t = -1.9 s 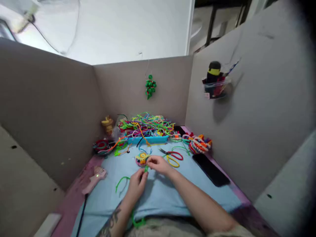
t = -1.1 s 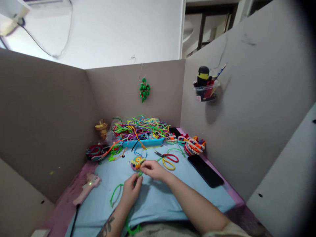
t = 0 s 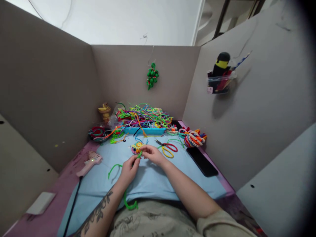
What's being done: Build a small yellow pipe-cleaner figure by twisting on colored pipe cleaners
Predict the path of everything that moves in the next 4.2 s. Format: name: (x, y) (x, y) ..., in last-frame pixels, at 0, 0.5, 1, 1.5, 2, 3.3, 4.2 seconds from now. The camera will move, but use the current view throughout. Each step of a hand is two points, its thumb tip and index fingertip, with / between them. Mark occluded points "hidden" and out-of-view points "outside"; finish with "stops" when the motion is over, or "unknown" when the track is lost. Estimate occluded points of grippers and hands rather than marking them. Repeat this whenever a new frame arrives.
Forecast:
green pipe cleaner: (139, 157) (140, 159) (140, 159) (142, 157) (140, 161) (132, 180) (141, 160)
left hand: (140, 160)/(141, 161) (138, 158)/(140, 162) (139, 158)/(141, 161) (142, 154)/(143, 155) (140, 154)/(141, 157) (141, 156)/(140, 154) (142, 156)/(142, 157)
right hand: (142, 154)/(140, 150) (142, 154)/(142, 156) (141, 155)/(139, 156) (143, 153)/(141, 153) (141, 156)/(139, 156) (142, 156)/(141, 157) (143, 153)/(142, 154)

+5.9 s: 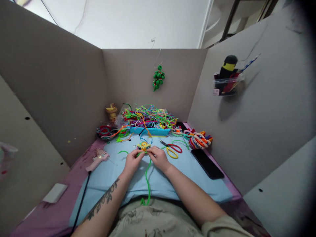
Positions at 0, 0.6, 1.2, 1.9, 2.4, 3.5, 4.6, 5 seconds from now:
green pipe cleaner: (149, 165) (149, 165) (150, 167) (149, 168) (146, 165) (154, 151) (146, 145) (148, 152)
left hand: (145, 153)/(145, 153) (146, 154)/(146, 153) (144, 154)/(145, 156) (145, 154)/(146, 155) (144, 154)/(145, 157) (159, 170)/(156, 157) (129, 155)/(128, 153) (130, 159)/(132, 158)
right hand: (148, 153)/(145, 152) (148, 153)/(146, 155) (147, 154)/(145, 155) (148, 153)/(146, 155) (147, 155)/(146, 157) (160, 140)/(159, 142) (161, 141)/(160, 139) (165, 138)/(166, 138)

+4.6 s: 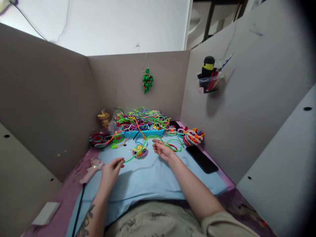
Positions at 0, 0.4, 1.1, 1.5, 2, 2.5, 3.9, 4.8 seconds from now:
green pipe cleaner: (141, 149) (144, 155) (145, 156) (143, 157) (142, 152) (141, 152) (131, 141) (135, 149)
left hand: (124, 161)/(124, 160) (126, 166)/(128, 164) (126, 168)/(129, 165) (124, 165)/(125, 165) (121, 165)/(123, 164) (118, 163)/(118, 167) unknown
right hand: (155, 143)/(154, 141) (159, 140)/(160, 140) (160, 139)/(161, 140) (163, 137)/(164, 139) (164, 137)/(165, 138) (163, 137)/(164, 139) (161, 137)/(161, 140) (162, 139)/(161, 141)

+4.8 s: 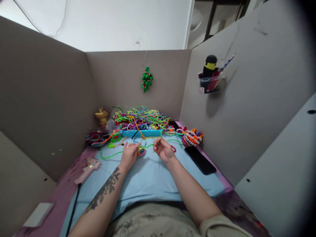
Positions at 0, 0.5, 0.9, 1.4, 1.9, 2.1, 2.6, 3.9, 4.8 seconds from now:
green pipe cleaner: (132, 149) (136, 145) (135, 145) (134, 144) (133, 144) (133, 145) (130, 147) (106, 145) (106, 145)
left hand: (138, 149)/(141, 145) (132, 146)/(135, 146) (131, 147)/(134, 146) (130, 147)/(133, 146) (129, 146)/(132, 146) (128, 146)/(130, 146) (127, 145)/(130, 146) (138, 147)/(141, 144) (140, 154)/(141, 155)
right hand: (161, 139)/(159, 142) (170, 134)/(166, 136) (169, 135)/(167, 135) (167, 136)/(169, 136) (167, 138)/(167, 138) (168, 140)/(167, 141) (170, 151)/(172, 153) (143, 149)/(142, 151) (144, 153)/(142, 155)

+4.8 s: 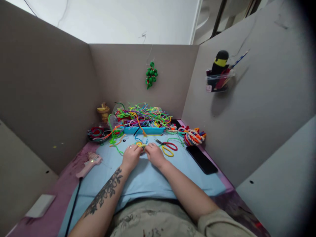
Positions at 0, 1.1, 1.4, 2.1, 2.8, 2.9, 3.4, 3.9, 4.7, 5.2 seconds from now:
short pale pipe-cleaner piece: hidden (165, 120) (144, 140) (144, 148) (143, 148) (143, 149) (144, 149) (143, 149) (140, 148) (143, 147)
left hand: (142, 151)/(142, 152) (136, 147)/(138, 146) (136, 148)/(138, 147) (142, 152)/(145, 150) stops
right hand: (146, 150)/(144, 152) (167, 124)/(164, 124) (149, 143)/(145, 141) (147, 150)/(146, 143) (148, 150)/(146, 149) (148, 150)/(146, 149) (148, 150)/(146, 148) (148, 150)/(146, 148) (145, 149)/(142, 148) (148, 148)/(146, 148)

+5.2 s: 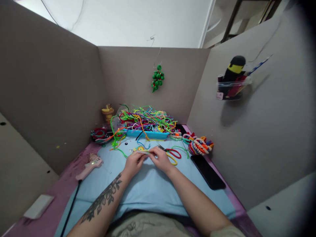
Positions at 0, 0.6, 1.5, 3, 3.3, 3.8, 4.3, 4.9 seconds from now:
short pale pipe-cleaner piece: (145, 153) (141, 161) (142, 159) (150, 155) stops
left hand: (145, 157)/(148, 154) (142, 164)/(144, 162) (143, 163)/(145, 161) (150, 158)/(151, 159) (150, 158)/(152, 160) (151, 158)/(152, 160) (151, 158)/(151, 161) (150, 158)/(151, 158)
right hand: (150, 154)/(148, 154) (145, 162)/(144, 160) (147, 162)/(145, 161) (154, 158)/(151, 156) stops

